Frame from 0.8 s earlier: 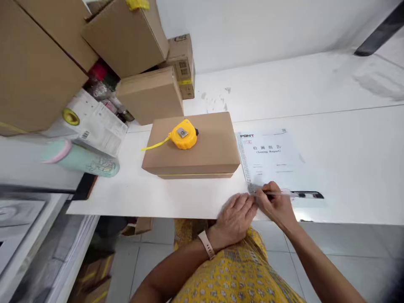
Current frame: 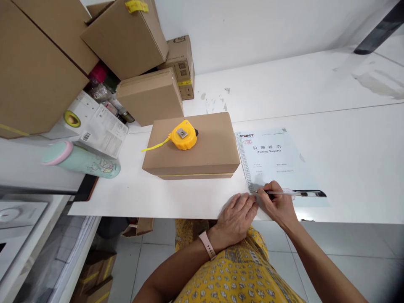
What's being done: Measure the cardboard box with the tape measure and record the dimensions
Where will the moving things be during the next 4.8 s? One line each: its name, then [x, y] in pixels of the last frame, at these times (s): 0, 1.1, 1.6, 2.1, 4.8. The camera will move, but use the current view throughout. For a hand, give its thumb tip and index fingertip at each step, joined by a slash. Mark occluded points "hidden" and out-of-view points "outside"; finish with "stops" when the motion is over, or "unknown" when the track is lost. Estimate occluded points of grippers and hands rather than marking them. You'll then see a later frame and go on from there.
yellow tape measure: [184, 136] [184, 136] [184, 136] [183, 136] [141, 140]
pen with black cap: [293, 194] [291, 193] [301, 198] [272, 182] hidden
left hand: [251, 217]/[257, 202] [251, 217]/[257, 203] [252, 218]/[257, 203] [196, 155]/[189, 142] [122, 132]/[133, 133]
right hand: [258, 188]/[264, 195] [257, 188]/[265, 195] [266, 182]/[268, 185] [279, 172]/[270, 159] [228, 126]/[233, 138]

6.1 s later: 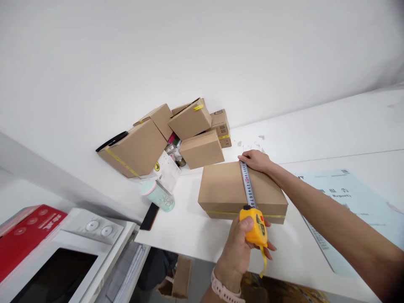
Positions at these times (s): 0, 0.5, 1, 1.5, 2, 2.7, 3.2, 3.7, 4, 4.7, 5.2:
cardboard box with yellow tape: [241, 191] [241, 191] [249, 192] [243, 184] [243, 184] [243, 183] [242, 183] [236, 187] stops
yellow tape measure: [254, 227] [199, 226] [193, 202] [263, 247] [271, 253] [273, 244] [270, 243] [243, 274] [274, 299] [231, 185] [226, 178]
pen with black cap: hidden hidden [377, 226] [377, 226] [377, 226] [377, 226] [377, 226] [377, 226] [377, 226] [377, 226] [389, 222]
left hand: [249, 219]/[260, 215] [202, 230]/[193, 209] [191, 202]/[192, 191] [273, 264]/[257, 223] [284, 272]/[270, 235] [285, 259]/[270, 226] [280, 257]/[269, 226] outside/[243, 244] outside/[266, 263] [241, 196]/[231, 174] [336, 289]/[330, 260]
right hand: [238, 157]/[246, 164] [293, 162]/[285, 167] [274, 177]/[271, 170] [266, 153]/[267, 162] [255, 152]/[265, 161] [253, 154]/[266, 160] [254, 153]/[266, 160] [273, 197]/[268, 195] [353, 198]/[325, 181] [345, 220]/[360, 219] [389, 237]/[379, 227]

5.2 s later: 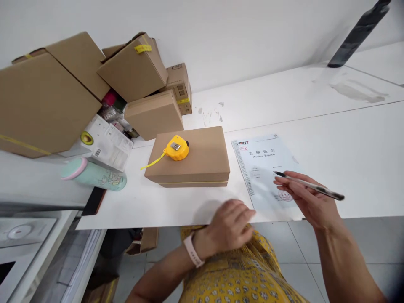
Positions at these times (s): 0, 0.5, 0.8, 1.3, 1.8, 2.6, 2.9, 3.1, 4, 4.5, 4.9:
pen with black cap: [309, 185] [268, 195] [262, 195] [259, 190] [257, 190] [258, 190] [257, 190] [257, 190] [260, 189] [261, 189] [266, 189]
left hand: [252, 224]/[252, 205] [260, 223]/[265, 212] [258, 221]/[262, 208] stops
right hand: [288, 181]/[284, 175] [258, 188]/[259, 187] [254, 190]/[258, 190] [255, 192]/[263, 198] [255, 192]/[262, 199] [255, 192]/[262, 200] [255, 191]/[262, 199] [254, 192]/[262, 199] [255, 192]/[263, 199] [258, 189]/[262, 191] [257, 192]/[264, 197]

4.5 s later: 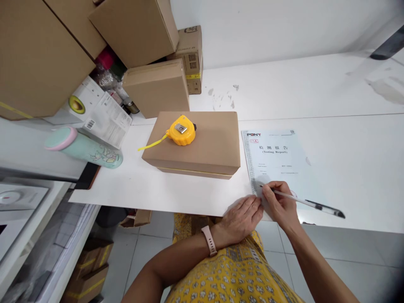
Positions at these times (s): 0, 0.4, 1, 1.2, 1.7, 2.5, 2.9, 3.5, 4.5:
pen with black cap: [302, 200] [298, 198] [295, 197] [297, 198] [295, 197] [297, 197] [296, 197] [296, 197] [275, 195]
left hand: [258, 217]/[262, 205] [257, 217]/[262, 205] [258, 218]/[262, 205] [257, 217]/[262, 205] [258, 218]/[262, 205] [257, 218]/[263, 204] [257, 218]/[262, 205] [257, 217]/[262, 205] [218, 173]/[218, 158]
right hand: [264, 187]/[267, 189] [262, 189]/[269, 196] [261, 190]/[267, 197] [262, 190]/[268, 197] [260, 190]/[267, 197] [261, 189]/[268, 197] [263, 189]/[269, 196] [262, 190]/[269, 196] [284, 178]/[276, 163]

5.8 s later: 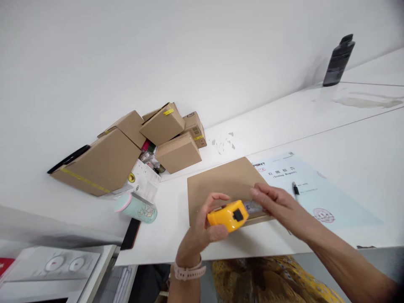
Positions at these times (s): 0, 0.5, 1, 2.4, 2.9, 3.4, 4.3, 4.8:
cardboard box with yellow tape: [229, 190] [229, 190] [229, 190] [229, 190] [229, 190] [229, 190] [230, 198] [222, 183]
yellow tape measure: [229, 216] [169, 200] [177, 198] [260, 241] [273, 258] [276, 264] [176, 238] [218, 245]
left hand: [229, 230]/[227, 200] [165, 197]/[172, 202] [169, 197]/[178, 198] [263, 256]/[260, 234] [277, 280]/[272, 251] [280, 278]/[272, 252] [171, 239]/[174, 224] [216, 264]/[211, 219]
right hand: [249, 188]/[264, 205] [253, 167]/[260, 178] [248, 170]/[259, 178] [215, 158]/[228, 158] [215, 166]/[227, 164] [215, 165]/[227, 164] [262, 190]/[251, 176] [234, 146]/[238, 159]

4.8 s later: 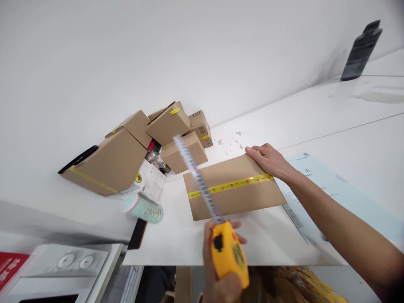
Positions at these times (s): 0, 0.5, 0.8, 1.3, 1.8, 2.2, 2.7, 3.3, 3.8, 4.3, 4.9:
cardboard box with yellow tape: [232, 186] [231, 186] [230, 183] [229, 183] [230, 184] [230, 190] [230, 190] [230, 190] [227, 171] [233, 199] [233, 199]
yellow tape measure: [229, 253] [277, 272] [278, 273] [281, 264] [279, 266] [287, 298] [274, 276] [221, 227] [181, 201] [171, 229] [223, 193]
left hand: [230, 279]/[221, 226] [293, 302]/[269, 248] outside/[272, 249] [315, 300]/[273, 244] outside/[274, 247] outside/[280, 266] outside/[265, 243] [236, 240]/[213, 206] [179, 200]/[183, 191] [183, 228]/[172, 212] [235, 203]/[224, 183]
right hand: [246, 148]/[249, 161] [246, 150]/[234, 149] [246, 152]/[234, 156] [247, 153]/[235, 156] [248, 153]/[236, 157] [267, 156]/[262, 151] [293, 151]/[288, 141] [257, 193]/[242, 185] [258, 174]/[252, 156] [300, 212]/[295, 200] [321, 203]/[308, 197]

